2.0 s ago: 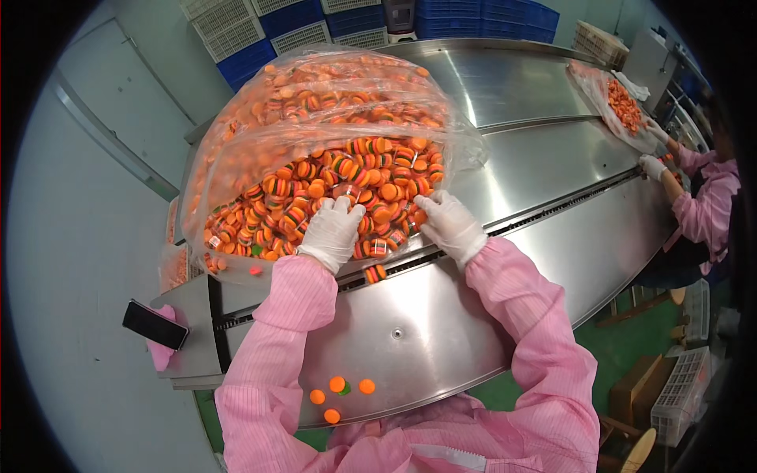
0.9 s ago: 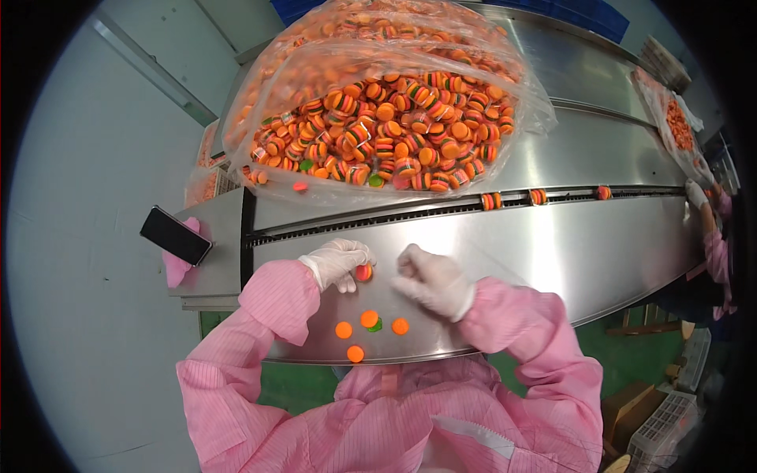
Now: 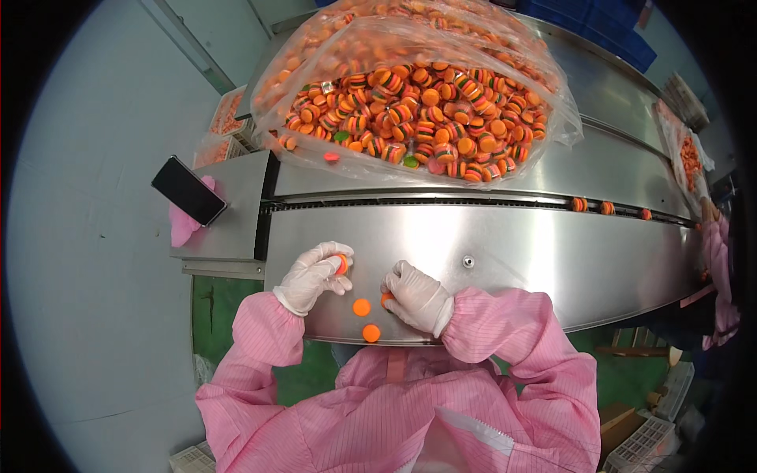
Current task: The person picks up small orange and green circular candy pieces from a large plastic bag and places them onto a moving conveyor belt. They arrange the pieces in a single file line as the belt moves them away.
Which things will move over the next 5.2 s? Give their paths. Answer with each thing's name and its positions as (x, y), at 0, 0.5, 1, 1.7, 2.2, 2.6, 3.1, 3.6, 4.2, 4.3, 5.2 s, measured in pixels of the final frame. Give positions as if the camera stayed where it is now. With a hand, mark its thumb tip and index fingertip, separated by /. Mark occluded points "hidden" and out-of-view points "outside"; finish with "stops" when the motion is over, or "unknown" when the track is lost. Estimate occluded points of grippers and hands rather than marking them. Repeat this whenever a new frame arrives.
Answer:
striped burger candy: (342, 264) (369, 263) (432, 247) (506, 216) (566, 192) (566, 186) (703, 190) stops
orange candy disc: (386, 297) (402, 277) (422, 252) hidden hidden hidden hidden hidden hidden hidden hidden
green candy disc: (400, 293) (410, 270) (421, 245) hidden hidden hidden hidden hidden hidden hidden hidden
striped burger candy: hidden hidden hidden hidden hidden hidden (516, 127) (470, 178) (666, 180) stops
striped burger candy: hidden hidden hidden hidden hidden hidden hidden (552, 187) (690, 186) stops
striped burger candy: hidden hidden hidden hidden hidden hidden hidden hidden (482, 104) (470, 91) (538, 195)
left hand: (337, 261)/(349, 253) (363, 272)/(372, 254) (414, 275)/(412, 247) (443, 263)/(452, 239) (464, 215)/(477, 194) (443, 172)/(440, 142) (414, 157)/(420, 148) (399, 192)/(398, 186) (433, 119)/(440, 105) (437, 118)/(444, 105) (455, 125)/(461, 109)
right hand: (388, 300)/(388, 287) (400, 315)/(388, 303) (424, 259)/(425, 244) (449, 253)/(451, 239) (502, 233)/(502, 216) (537, 207)/(537, 194) (480, 154)/(469, 144) (526, 200)/(523, 192) (479, 116)/(488, 91) (466, 105)/(477, 79) (526, 202)/(528, 192)

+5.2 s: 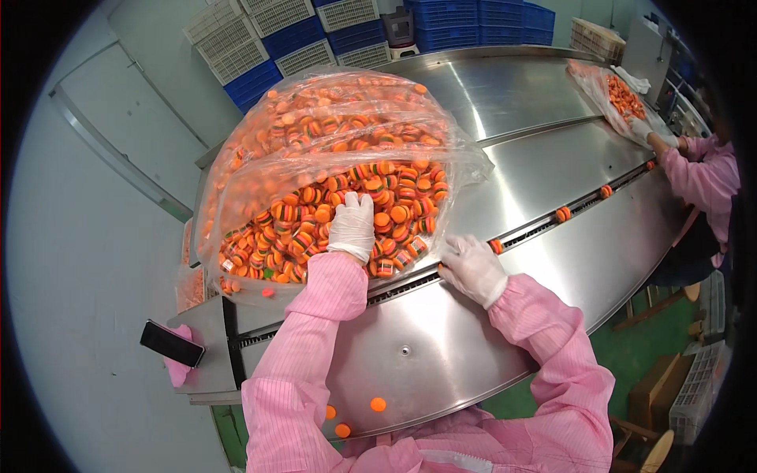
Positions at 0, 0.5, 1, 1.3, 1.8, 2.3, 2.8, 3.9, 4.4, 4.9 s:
striped burger candy: (444, 270) (474, 256) (519, 235) (519, 235) (519, 235) (519, 235) (519, 235) (519, 235) hidden hidden
striped burger candy: hidden (365, 176) (426, 272) (455, 263) (453, 264) (642, 205) stops
striped burger candy: hidden (344, 254) (322, 322) (323, 311) (626, 219) stops
striped burger candy: hidden hidden hidden hidden hidden (352, 305) (568, 217) stops
striped burger candy: hidden hidden hidden hidden hidden hidden (417, 283) (610, 238) stops
striped burger candy: hidden hidden hidden hidden hidden hidden hidden (406, 271) (538, 232) (538, 232)
striped burger candy: hidden hidden hidden hidden hidden hidden hidden (361, 265) (364, 285) (367, 305)
left hand: (363, 220)/(362, 203) (338, 254)/(347, 239) (336, 310)/(342, 302) (335, 302)/(337, 298) (365, 277)/(366, 265) (347, 311)/(349, 300) (364, 242)/(363, 226) (364, 275)/(363, 266) (377, 286)/(383, 280) (366, 285)/(372, 274)
right hand: (449, 269)/(447, 258) (371, 199)/(363, 184) (447, 267)/(440, 259) (469, 266)/(473, 256) (474, 261)/(469, 254) (382, 234)/(376, 227) (435, 271)/(434, 261) (406, 271)/(417, 261) (421, 251)/(414, 243) (421, 245)/(425, 234)

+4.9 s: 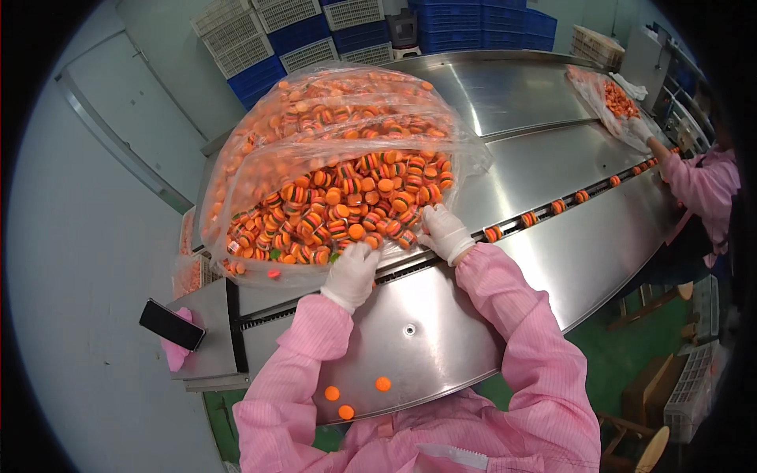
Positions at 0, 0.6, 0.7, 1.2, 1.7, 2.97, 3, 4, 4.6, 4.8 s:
striped burger candy: (374, 284) (500, 231) (500, 231) (500, 231) (500, 231) (500, 231) (500, 231) hidden hidden hidden
striped burger candy: hidden (389, 284) (389, 276) (590, 191) (590, 191) (590, 191) (590, 191) (590, 191) hidden hidden
striped burger candy: hidden (362, 235) (355, 254) (380, 276) (402, 270) (514, 227) stops
striped burger candy: hidden hidden hidden hidden (422, 215) (460, 238) (458, 241) (554, 206) stops
striped burger candy: hidden hidden hidden hidden hidden hidden hidden (416, 262) (468, 243) (468, 243)
left hand: (371, 267)/(377, 256) (357, 238)/(359, 224) (346, 251)/(351, 240) (361, 274)/(364, 264) (400, 273)/(404, 258) (396, 271)/(401, 265) (398, 267)/(403, 262) (410, 262)/(410, 252) (390, 231)/(389, 216) (391, 234)/(391, 221)
right hand: (423, 232)/(428, 221) (386, 273)/(385, 269) (387, 268)/(395, 264) (409, 249)/(403, 243) (414, 240)/(420, 228) (452, 233)/(452, 227) (450, 241)/(450, 236) (431, 250)/(435, 241) (422, 256)/(430, 246) (458, 239)/(462, 240)

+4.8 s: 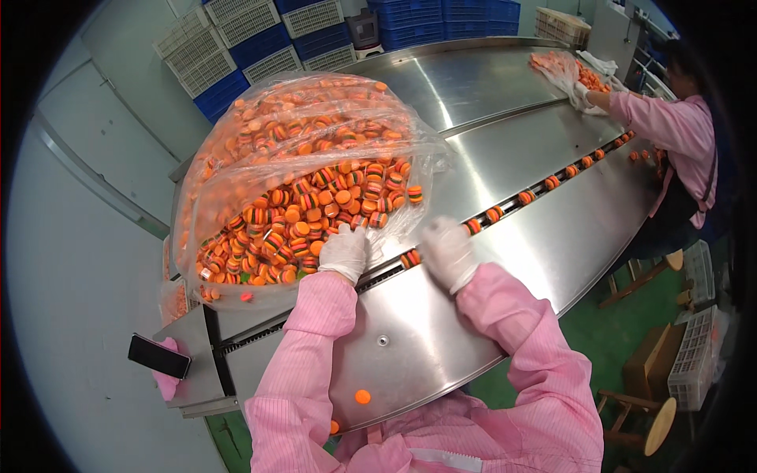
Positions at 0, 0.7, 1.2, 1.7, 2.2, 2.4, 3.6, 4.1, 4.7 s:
striped burger candy: hidden (392, 267) (420, 255) (534, 190) (534, 190) (534, 190) hidden hidden hidden
striped burger candy: (414, 194) (414, 194) (414, 183) (398, 255) (420, 251) (420, 251) hidden hidden hidden
striped burger candy: hidden hidden hidden hidden hidden hidden (391, 245) (385, 269) (392, 266)
striped burger candy: hidden hidden hidden hidden hidden hidden hidden (424, 221) (438, 243)
left hand: (358, 243)/(356, 230) (379, 274)/(382, 266) (405, 267)/(405, 256) (376, 222)/(380, 214) (381, 228)/(382, 217) (382, 233)/(387, 219) (380, 262)/(376, 250) (388, 270)/(384, 259) (359, 228)/(359, 223)
right hand: (425, 242)/(429, 242) (464, 215)/(463, 209) (413, 201)/(409, 188) (393, 254)/(399, 243) (403, 210)/(398, 202) (392, 206)/(391, 196) (411, 198)/(412, 187) (427, 231)/(431, 220) (429, 197)/(427, 185)

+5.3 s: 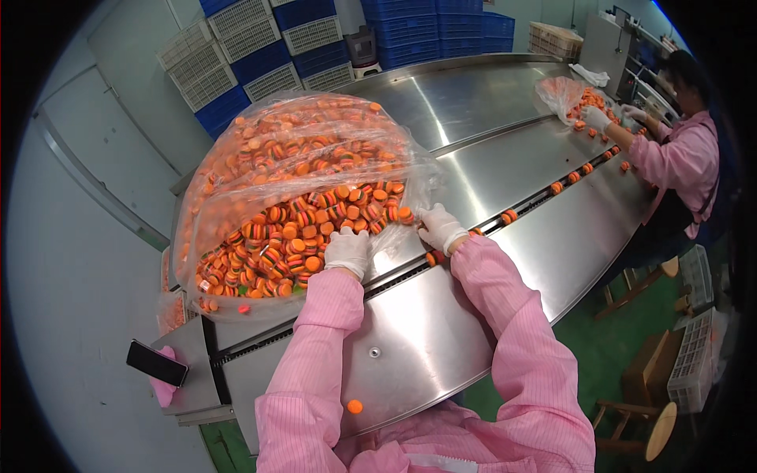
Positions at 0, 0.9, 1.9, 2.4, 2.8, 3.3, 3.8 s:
striped burger candy: hidden hidden (519, 208) (527, 187) (444, 245) (452, 240) (452, 240)
left hand: (360, 245)/(358, 238) (353, 266)/(348, 257) (361, 312)/(362, 296) (312, 366)/(316, 352) (321, 378)/(327, 364) (334, 424)/(334, 406) (328, 397)/(332, 379)
right hand: (421, 230)/(420, 216) (442, 210)/(439, 201) (457, 235)/(469, 242) (527, 192)/(526, 184) (452, 259)/(445, 249) (372, 215)/(375, 204) (362, 275)/(351, 252)

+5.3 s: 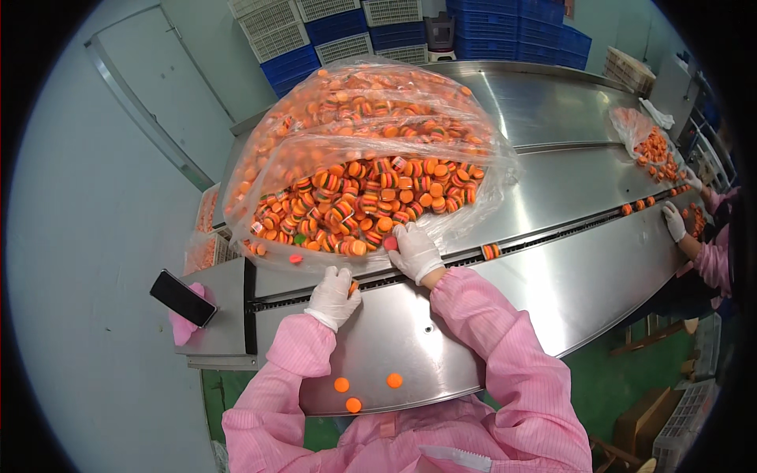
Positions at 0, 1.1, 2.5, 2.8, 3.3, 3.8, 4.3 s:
striped burger candy: (352, 287) (547, 233) stops
red-topped candy piece: (390, 242) (430, 267) (443, 332) (442, 329) (439, 343) (441, 346) (430, 302)
green and orange candy piece: hidden (391, 234) (403, 336) (420, 318) (434, 335) (441, 343) (429, 302)
left hand: (356, 290)/(347, 278) (389, 237)/(394, 228) (400, 339)/(408, 328) (415, 324)/(421, 311) (422, 340)/(435, 332) (427, 352)/(442, 347) (372, 264)/(378, 251)
right hand: (393, 251)/(399, 236) (436, 274)/(428, 259) (516, 248)/(526, 242) (444, 337)/(452, 321) (447, 348)/(435, 329) (443, 347)/(431, 326) (430, 302)/(422, 292)

